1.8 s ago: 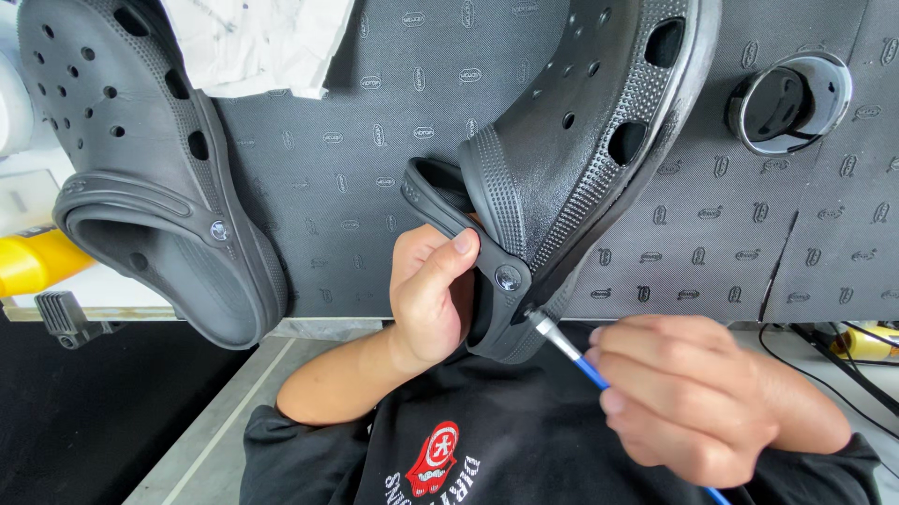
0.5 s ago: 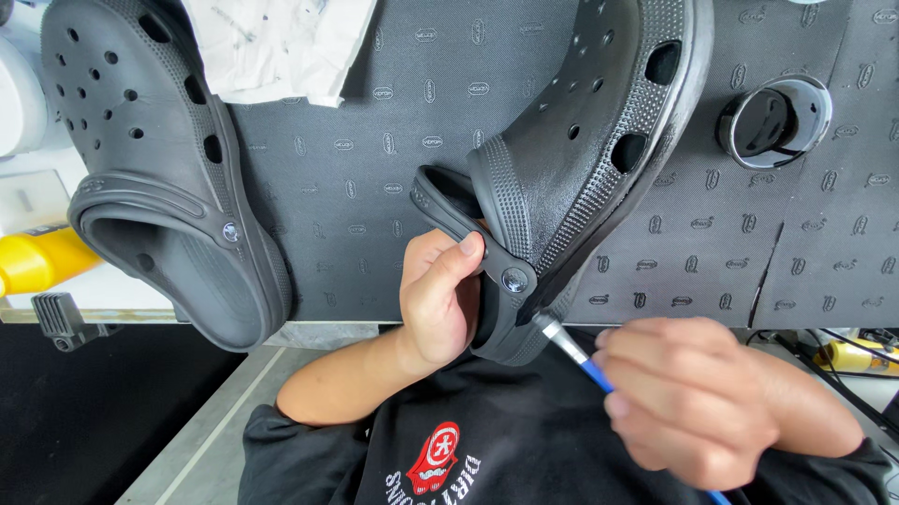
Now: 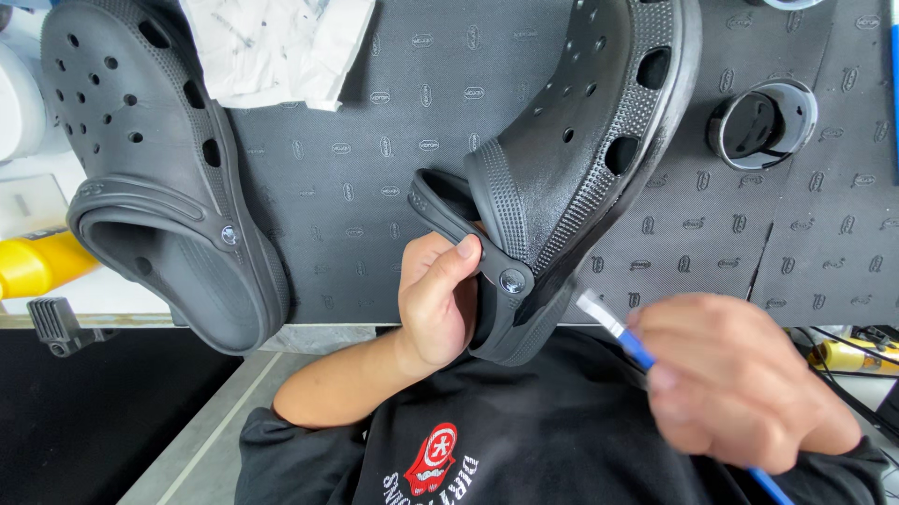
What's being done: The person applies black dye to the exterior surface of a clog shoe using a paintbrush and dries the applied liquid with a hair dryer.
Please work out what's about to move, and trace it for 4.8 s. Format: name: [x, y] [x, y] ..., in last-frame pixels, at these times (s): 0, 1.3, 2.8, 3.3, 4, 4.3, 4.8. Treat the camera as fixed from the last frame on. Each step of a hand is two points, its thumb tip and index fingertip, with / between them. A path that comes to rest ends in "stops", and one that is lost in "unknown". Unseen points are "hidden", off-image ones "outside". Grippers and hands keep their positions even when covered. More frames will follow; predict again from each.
blue-handled paintbrush: [685, 398] [684, 395] [648, 417] [661, 409] [769, 326] [720, 413] [725, 403]
right hand: [639, 365]/[669, 366] [641, 332]/[662, 334] [605, 361]/[625, 373] [619, 363]/[636, 365] [714, 303]/[718, 293] [659, 354]/[684, 345] [659, 348]/[686, 343]

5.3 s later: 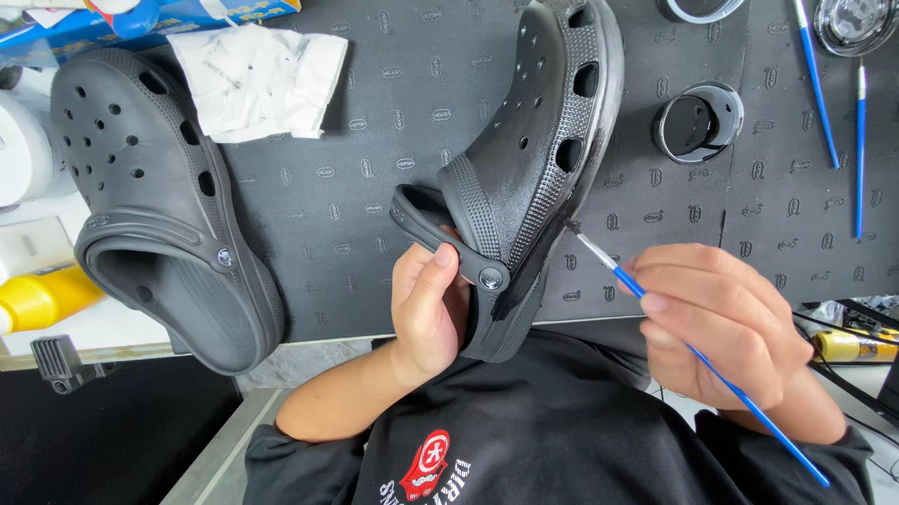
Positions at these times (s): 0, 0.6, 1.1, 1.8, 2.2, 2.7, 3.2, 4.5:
black clog shoe: [527, 180] [530, 180] [529, 179] [535, 177] [543, 177] [545, 177] [538, 175] [536, 162]
blue-handled paintbrush: [688, 345] [664, 379] [617, 407] [667, 398] [656, 401] [603, 420] [627, 414] [715, 407]
left hand: [440, 251]/[475, 263] [442, 250]/[483, 266] [443, 250]/[484, 267] [449, 250]/[486, 270] [453, 251]/[491, 270] [459, 250]/[491, 274] [474, 278]/[467, 256] [495, 270]/[475, 242]
right hand: [638, 308]/[658, 300] [612, 335]/[634, 328] [582, 360]/[601, 360] [609, 365]/[637, 337] [597, 354]/[628, 348] [571, 386]/[598, 368] [580, 390]/[602, 364] [657, 383]/[655, 349]

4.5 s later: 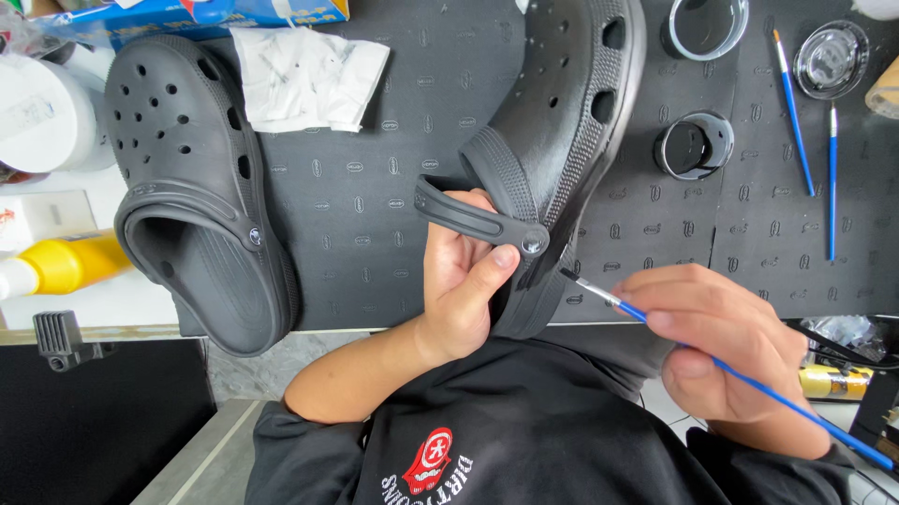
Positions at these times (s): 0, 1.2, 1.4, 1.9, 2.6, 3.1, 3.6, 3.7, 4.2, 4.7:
black clog shoe: [553, 151] [543, 134] [541, 136] [541, 138] [545, 142] [533, 145] [530, 150] stops
blue-handled paintbrush: [716, 361] [627, 364] [621, 382] [659, 357] [674, 358] [662, 340] [676, 338] [717, 325] [689, 317] [689, 310]
left hand: [511, 251]/[493, 224] [510, 236]/[500, 218] [508, 236]/[497, 215] [505, 238]/[496, 216] [498, 237]/[493, 215] [467, 226]/[481, 214] stops
right hand: [664, 342]/[662, 313] [582, 328]/[598, 319] [574, 339]/[590, 327] [601, 331]/[609, 310] [620, 319]/[637, 305] [603, 305]/[623, 290] [620, 299]/[640, 282] [647, 290]/[662, 268] [623, 275]/[645, 259] [618, 275]/[642, 254]

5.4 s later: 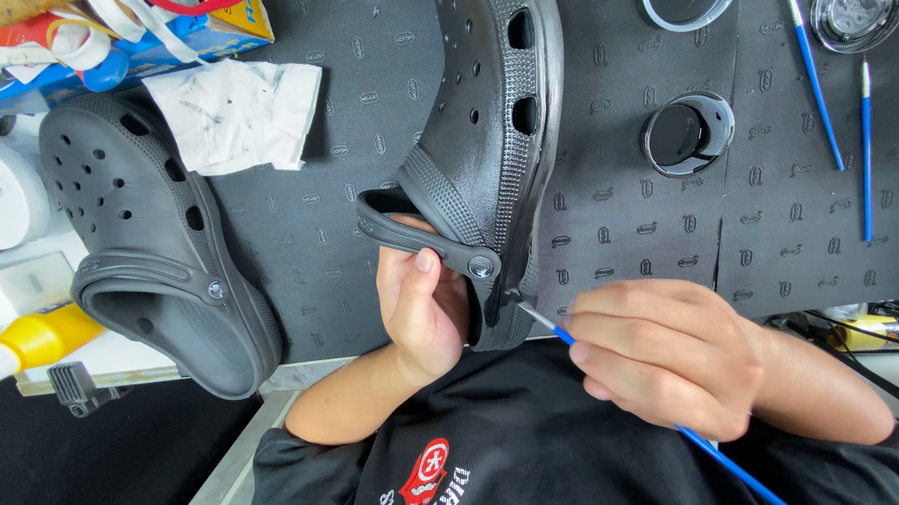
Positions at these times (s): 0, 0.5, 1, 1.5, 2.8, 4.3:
blue-handled paintbrush: [646, 403] [666, 391] [642, 414] [647, 411] [655, 417] [714, 353]
right hand: [576, 350]/[596, 333] [589, 339]/[607, 323] [579, 368]/[601, 335] [583, 374]/[597, 340] [569, 367]/[581, 351] [625, 298]/[633, 275]

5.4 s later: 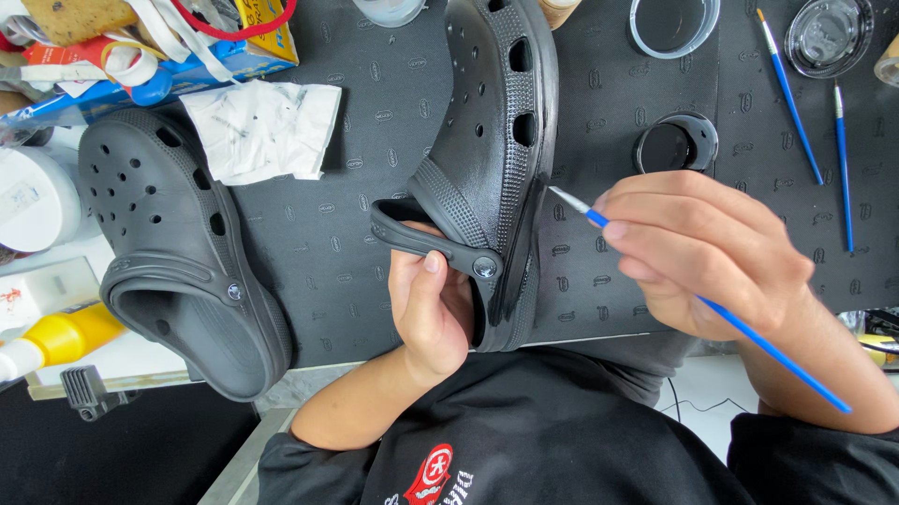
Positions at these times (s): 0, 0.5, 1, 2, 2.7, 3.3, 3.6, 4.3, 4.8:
blue-handled paintbrush: [688, 290] [699, 217] [708, 205] [692, 315] [655, 348] [608, 404] [633, 368] [689, 311] [650, 347]
left hand: [432, 256]/[444, 244] [433, 254]/[445, 246] [431, 254]/[446, 245] [432, 254]/[446, 243] [432, 250]/[450, 237] [427, 233]/[448, 210] [430, 231]/[450, 200] [430, 240]/[450, 214] [431, 240]/[452, 227]
right hand: [607, 241]/[621, 209] [628, 182]/[633, 150] [632, 161]/[635, 141] [605, 260]/[610, 242] [589, 295]/[589, 279] [563, 364]/[558, 357] [583, 336]/[573, 329] [611, 274]/[607, 269] [570, 310]/[573, 301]

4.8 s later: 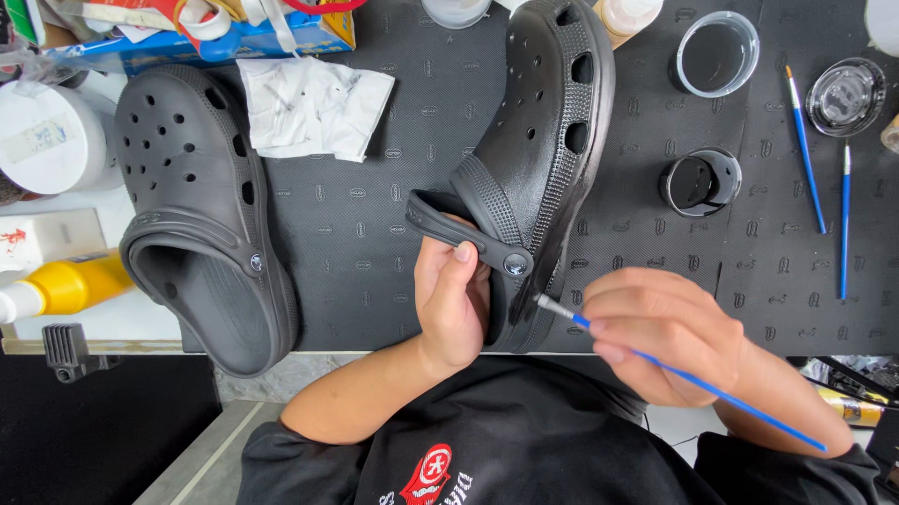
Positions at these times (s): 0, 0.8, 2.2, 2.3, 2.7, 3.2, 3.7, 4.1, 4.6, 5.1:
blue-handled paintbrush: [671, 369] [673, 384] [609, 397] [619, 394] [612, 401] [631, 399] [609, 399] [592, 416] [686, 381] [644, 395]
left hand: [461, 246]/[480, 238] [464, 250]/[482, 240] [478, 251]/[492, 244] [478, 253]/[492, 238] [480, 253]/[495, 230] [484, 252]/[499, 235] [482, 255]/[496, 231] [477, 255]/[492, 242] [471, 253]/[487, 243] [467, 254]/[479, 245]
right hand: [594, 328]/[604, 317] [595, 336]/[609, 326] [559, 360]/[581, 343] [560, 359]/[583, 344] [552, 368]/[576, 347] [561, 368]/[584, 347] [548, 378]/[573, 352] [545, 385]/[568, 364] [591, 337]/[611, 315] [576, 352]/[601, 338]

